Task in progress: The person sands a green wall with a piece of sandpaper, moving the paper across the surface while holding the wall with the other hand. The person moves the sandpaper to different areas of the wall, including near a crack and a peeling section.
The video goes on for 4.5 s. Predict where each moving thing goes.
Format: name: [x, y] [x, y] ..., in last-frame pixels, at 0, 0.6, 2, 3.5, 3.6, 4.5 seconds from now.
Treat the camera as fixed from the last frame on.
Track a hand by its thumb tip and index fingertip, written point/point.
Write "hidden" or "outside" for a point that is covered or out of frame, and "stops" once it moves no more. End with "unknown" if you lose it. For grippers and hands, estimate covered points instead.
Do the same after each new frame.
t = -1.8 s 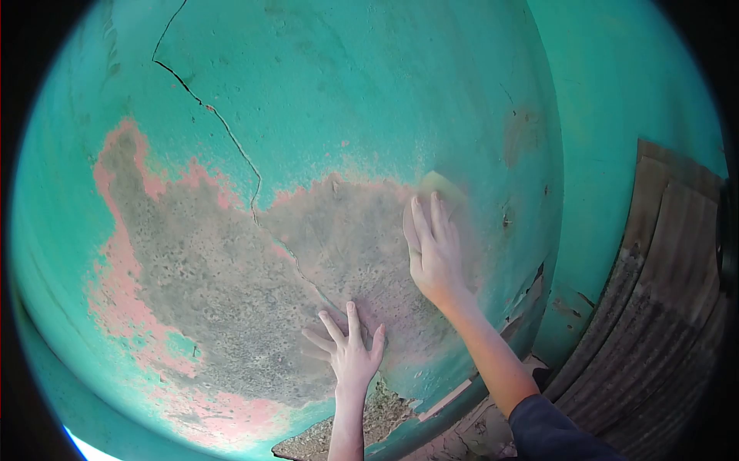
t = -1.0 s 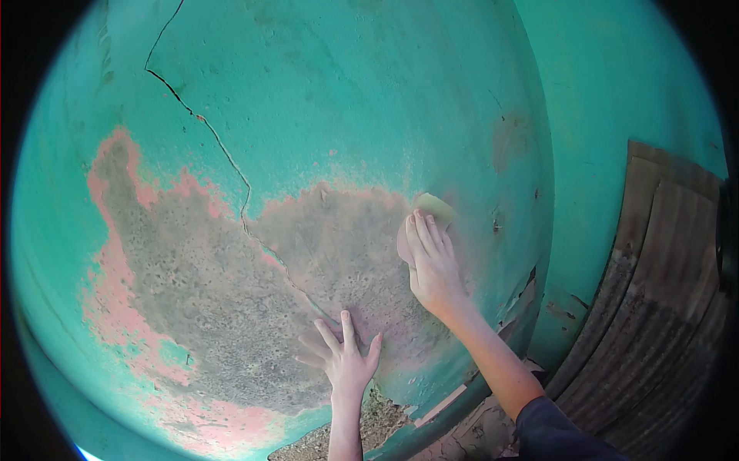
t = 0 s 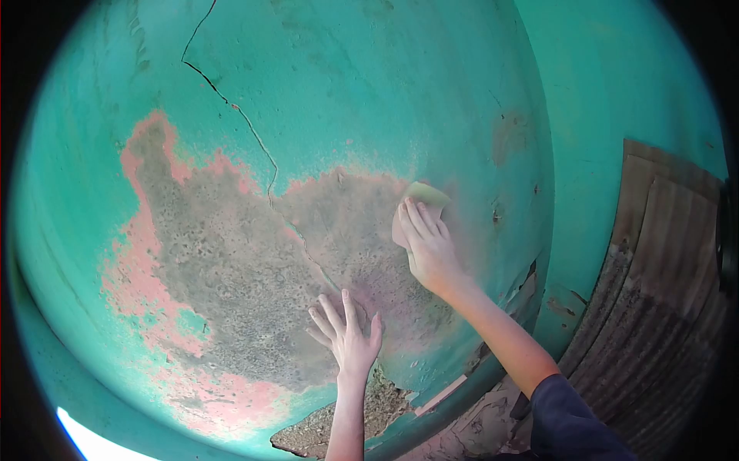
folded piece of sandpaper: [418, 212] [412, 203] [417, 197] [409, 205] [410, 193] [370, 336]
right hand: [414, 236]/[408, 199] [406, 233]/[398, 195] [411, 230]/[403, 190] [406, 238]/[397, 199] [407, 228]/[398, 187] [362, 359]/[358, 332]

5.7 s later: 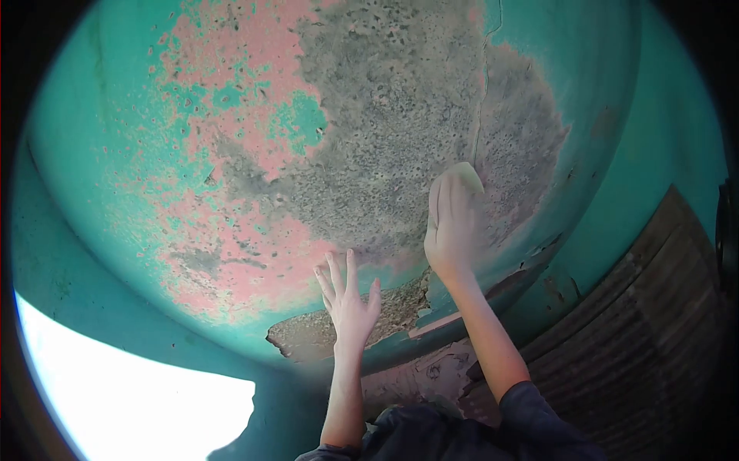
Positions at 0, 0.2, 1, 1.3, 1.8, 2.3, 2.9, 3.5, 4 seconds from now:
folded piece of sandpaper: [457, 194] [432, 211] [423, 225] [436, 216] [435, 227] [469, 206] [427, 254] [399, 274] [412, 272]
left hand: [377, 284]/[350, 253] [378, 286]/[351, 254] [398, 256]/[353, 219] [406, 258]/[350, 221] [401, 255]/[352, 223] [396, 271]/[360, 239] [372, 260]/[344, 229] [373, 267]/[336, 235] [372, 269]/[336, 238]
right hand: [433, 219]/[440, 181] [418, 240]/[410, 203] [423, 242]/[420, 206] [438, 232]/[439, 196] [438, 238]/[442, 204] [451, 228]/[454, 196] [416, 274]/[421, 242] [391, 290]/[404, 261] [401, 286]/[422, 263]

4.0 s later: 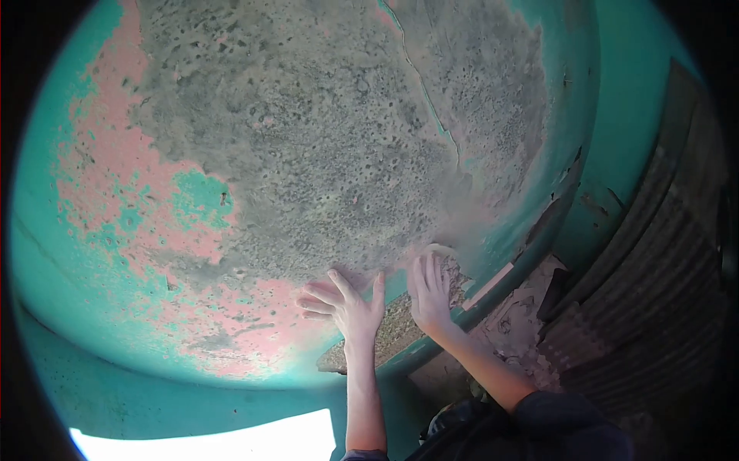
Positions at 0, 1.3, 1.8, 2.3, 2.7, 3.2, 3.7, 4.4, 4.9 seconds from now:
folded piece of sandpaper: [430, 264] [467, 232] [487, 205] [515, 183] [492, 202] [520, 161] [467, 202] [427, 203] [375, 274]
left hand: [382, 281]/[326, 269] [395, 271]/[330, 271] [467, 203]/[425, 168] [463, 208]/[426, 170] [462, 208]/[426, 171] [463, 208]/[423, 171] [440, 239]/[409, 216] [377, 307]/[328, 307] [341, 319]/[292, 319]
right hand: [423, 282]/[436, 251] [458, 257]/[464, 220] [474, 237]/[477, 201] [497, 214]/[505, 177] [496, 223]/[490, 187] [496, 192]/[502, 154] [475, 224]/[453, 189] [424, 243]/[403, 205] [391, 291]/[355, 272]

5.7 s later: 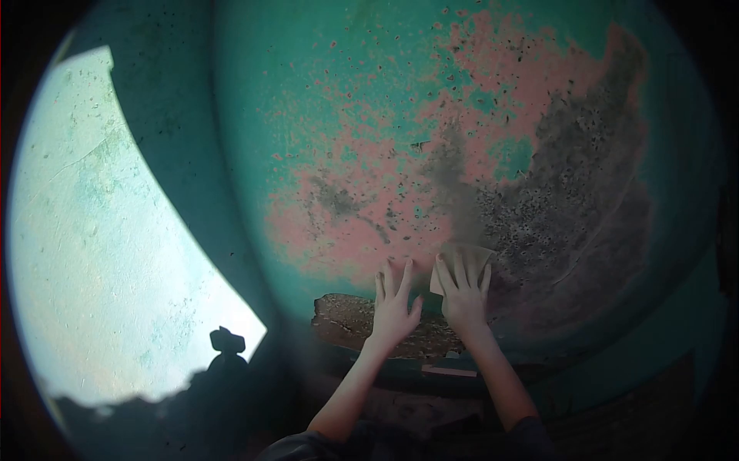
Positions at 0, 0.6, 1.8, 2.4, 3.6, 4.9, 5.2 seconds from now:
folded piece of sandpaper: [461, 267] [459, 252] [523, 261] [561, 254] [503, 252] [471, 170] [467, 177]
left hand: [419, 299]/[410, 262] [421, 299]/[411, 263] [482, 288]/[473, 250] [521, 280]/[522, 244] [447, 291]/[442, 255] unknown
right hand: [455, 285]/[451, 252] [459, 267]/[451, 233] [525, 277]/[523, 245] [554, 276]/[551, 246] [499, 279]/[486, 249] [456, 208]/[445, 166] [451, 211]/[443, 171]

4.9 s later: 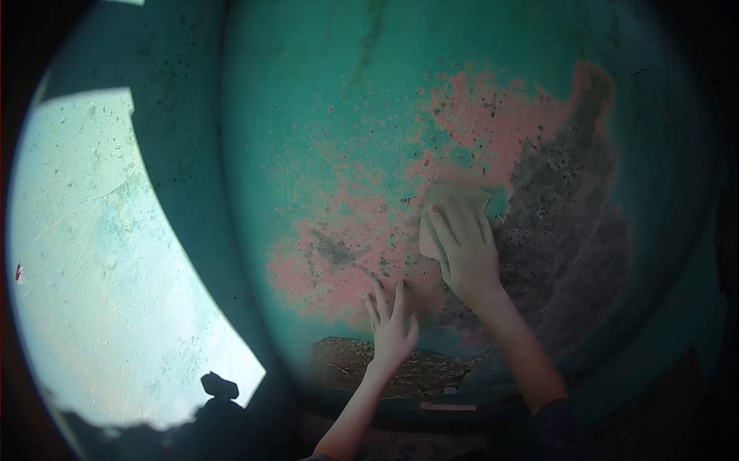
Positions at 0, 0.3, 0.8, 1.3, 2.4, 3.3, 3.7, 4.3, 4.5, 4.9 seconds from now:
folded piece of sandpaper: [454, 219] [450, 225] [470, 288] [503, 307] [560, 314] [565, 303] [522, 310] [509, 285] [488, 288] [518, 258]
right hand: [442, 253]/[430, 217] [438, 257]/[429, 221] [463, 309]/[458, 279] [489, 322]/[497, 296] [542, 325]/[558, 302] [537, 320]/[552, 295] [508, 330]/[519, 300] [484, 307]/[498, 273] [466, 310]/[479, 275] [468, 290]/[488, 251]

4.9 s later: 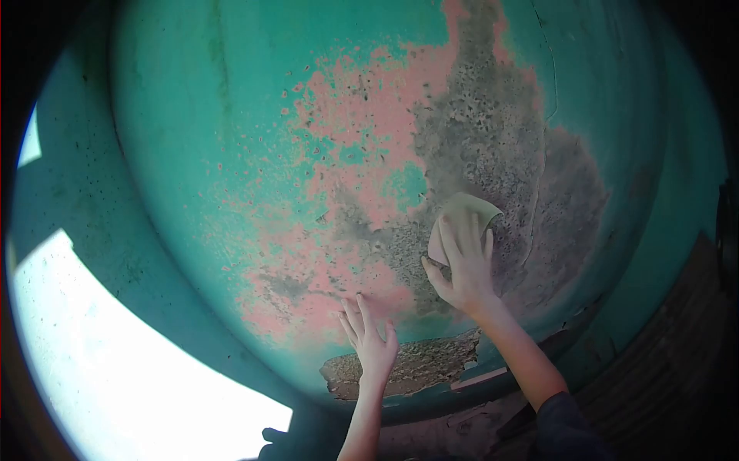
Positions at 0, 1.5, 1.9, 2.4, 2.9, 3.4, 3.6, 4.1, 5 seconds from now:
folded piece of sandpaper: [462, 227] [423, 287] [406, 288] [364, 315] [392, 321] [372, 334] [307, 342] [311, 349] [355, 351]
left hand: [389, 323]/[362, 296] [423, 322]/[391, 292] [428, 304]/[401, 274] [393, 307]/[358, 311] [416, 314]/[386, 317] [395, 328]/[366, 328] [330, 330]/[305, 332] [320, 341]/[300, 343] [371, 341]/[348, 342]
right hand: [423, 278]/[426, 233] [432, 310]/[409, 295] [438, 294]/[418, 286] [450, 259]/[432, 249] [451, 259]/[432, 249] [405, 290]/[384, 283] [395, 290]/[374, 282] [395, 288]/[378, 280] [426, 287]/[410, 279]

